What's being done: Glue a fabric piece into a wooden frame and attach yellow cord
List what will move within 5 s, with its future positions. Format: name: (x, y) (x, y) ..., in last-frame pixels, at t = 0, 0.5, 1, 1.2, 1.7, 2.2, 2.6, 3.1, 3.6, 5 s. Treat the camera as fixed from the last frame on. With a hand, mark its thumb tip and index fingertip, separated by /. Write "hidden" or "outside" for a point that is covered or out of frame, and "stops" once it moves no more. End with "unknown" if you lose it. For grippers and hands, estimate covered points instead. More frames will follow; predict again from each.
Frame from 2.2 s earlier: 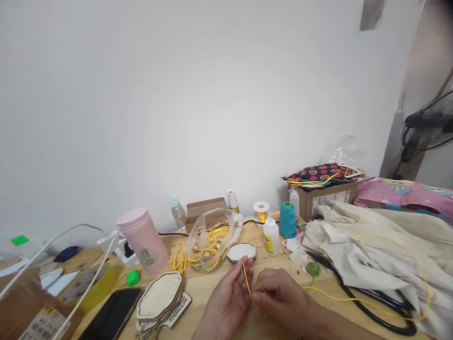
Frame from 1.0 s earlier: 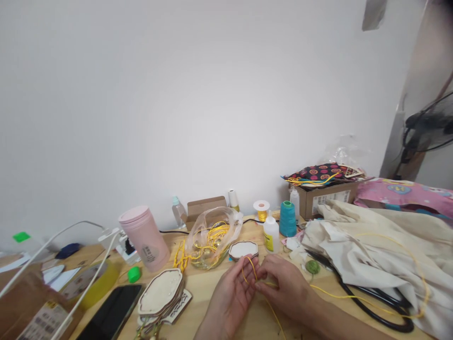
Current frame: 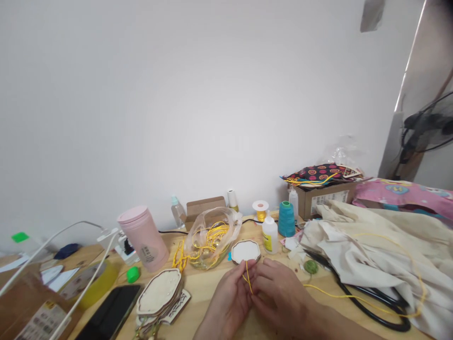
long yellow cord: (249, 280) (246, 282) (250, 270) (249, 269) (243, 273) (239, 279) (240, 278) (242, 275) (240, 276) (244, 281)
left hand: (249, 261)/(255, 262) (243, 261)/(245, 263) (248, 262)/(248, 260) (244, 258)/(249, 261) (252, 277)/(250, 278) (249, 276)/(248, 283) (245, 268)/(250, 282) (249, 269)/(249, 284) (241, 276)/(244, 274) (247, 282)/(247, 273)
right hand: (256, 297)/(256, 302) (257, 284)/(253, 273) (267, 272)/(256, 274) (267, 277)/(255, 281) (258, 274)/(248, 273) (245, 273)/(241, 276) (247, 272)/(244, 275) (248, 270)/(244, 269) (247, 277)/(247, 293) (246, 275)/(250, 291)

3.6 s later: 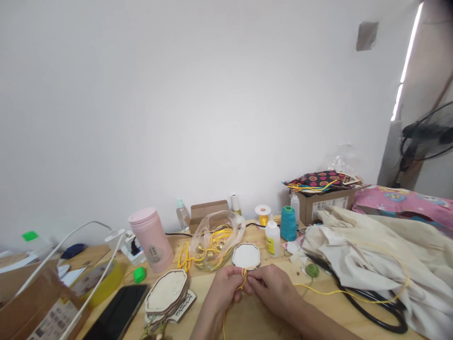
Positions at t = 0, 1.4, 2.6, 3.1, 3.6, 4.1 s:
long yellow cord: (244, 277) (248, 282) (256, 283) (251, 282) (251, 278) (250, 278)
left hand: (245, 277)/(248, 276) (251, 282)/(251, 274) (253, 272)/(252, 279) (254, 269)/(255, 276) (247, 265)/(247, 282) (240, 271)/(233, 286)
right hand: (251, 278)/(251, 294) (250, 276)/(254, 291) (281, 299)/(281, 289) (261, 289)/(254, 292) (267, 275)/(268, 283) (275, 273)/(276, 281)

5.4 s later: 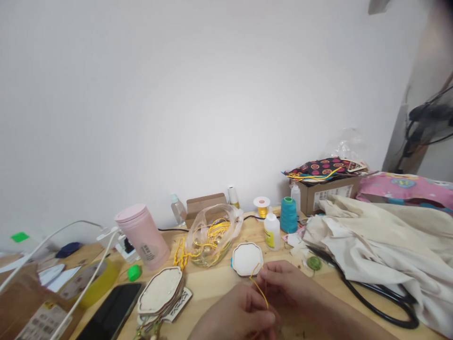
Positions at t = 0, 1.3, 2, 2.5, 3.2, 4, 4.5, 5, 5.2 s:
wooden frame with white fabric: (248, 259) (239, 249) (240, 253) (236, 253) (237, 254) stops
long yellow cord: (259, 288) (255, 288) (250, 291) (251, 287) (248, 287) (254, 285) (266, 308) (251, 272) (250, 276)
left hand: (276, 317)/outside (237, 254)/(240, 251) (243, 259)/(249, 259) (244, 260)/(251, 260) (244, 262)/(250, 263) (247, 265)/(256, 268) stops
right hand: (259, 271)/(262, 288) outside (259, 277)/(263, 295) (251, 268)/(252, 274) (250, 264)/(253, 273) (252, 267)/(249, 272) (252, 267)/(252, 274) (256, 270)/(251, 273) (253, 267)/(250, 267)

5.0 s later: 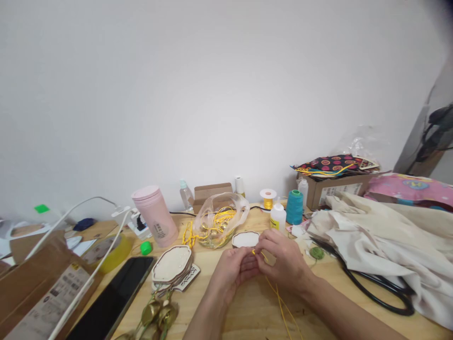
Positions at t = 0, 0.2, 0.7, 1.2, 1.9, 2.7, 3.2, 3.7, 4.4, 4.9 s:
wooden frame with white fabric: (246, 240) (246, 240) (246, 239) (248, 239) (251, 241) (253, 242) (254, 243) (257, 243) (258, 238) (256, 234)
long yellow cord: (257, 254) (256, 258) (251, 254) (256, 250) (252, 253) (254, 258) (261, 260) (261, 269) (260, 254) (263, 243)
left hand: (254, 248)/(262, 252) (255, 248)/(262, 251) (253, 248)/(258, 253) (254, 247)/(258, 256) (257, 256)/(260, 256) (256, 264)/(261, 260) (264, 266)/(274, 278) unknown
right hand: (262, 253)/(257, 255) (259, 250)/(256, 250) (263, 245)/(261, 252) (266, 243)/(264, 248) (265, 246)/(261, 250) (267, 243)/(263, 248) (266, 243)/(263, 243) (268, 253)/(263, 254) (270, 241)/(265, 237) (270, 236)/(266, 232)

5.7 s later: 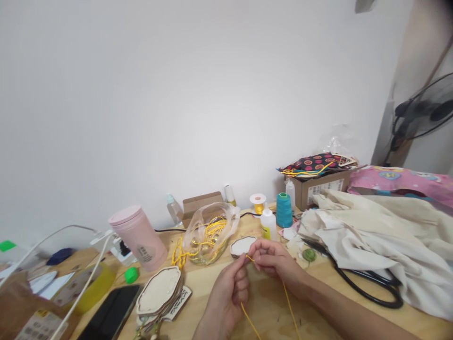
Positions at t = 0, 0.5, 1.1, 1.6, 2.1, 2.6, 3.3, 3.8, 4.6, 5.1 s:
left hand: (242, 254)/(242, 265) (243, 252)/(244, 254) (243, 251)/(244, 252) (250, 255)/(250, 254) (247, 252)/(246, 260) (243, 252)/(244, 258) (248, 253)/(249, 255) (247, 253)/(244, 268) (248, 253)/(247, 264) (247, 253)/(244, 263)
right hand: (254, 259)/(252, 255) (254, 263)/(250, 258) (254, 262)/(251, 262) (255, 252)/(253, 256) (251, 264)/(250, 268) (252, 261)/(252, 267) (253, 249)/(251, 257) (255, 266)/(257, 274) (254, 253)/(255, 269) (253, 261)/(260, 278)

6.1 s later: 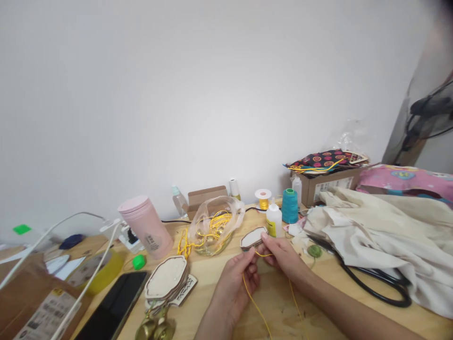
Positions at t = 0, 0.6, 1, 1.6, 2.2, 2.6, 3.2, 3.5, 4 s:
left hand: (255, 248)/(257, 254) (262, 252)/(263, 258) (264, 253)/(266, 256) (262, 253)/(265, 263) (260, 248)/(264, 255) (263, 250)/(265, 262) (258, 247)/(257, 264) (253, 245)/(255, 261) (253, 246)/(256, 253)
right hand: (260, 234)/(258, 261) (262, 234)/(269, 252) (260, 236)/(267, 255) (259, 235)/(268, 256) (263, 248)/(259, 252) (262, 244)/(258, 253) (259, 251)/(253, 254) (260, 252)/(255, 258) (261, 245)/(260, 253)

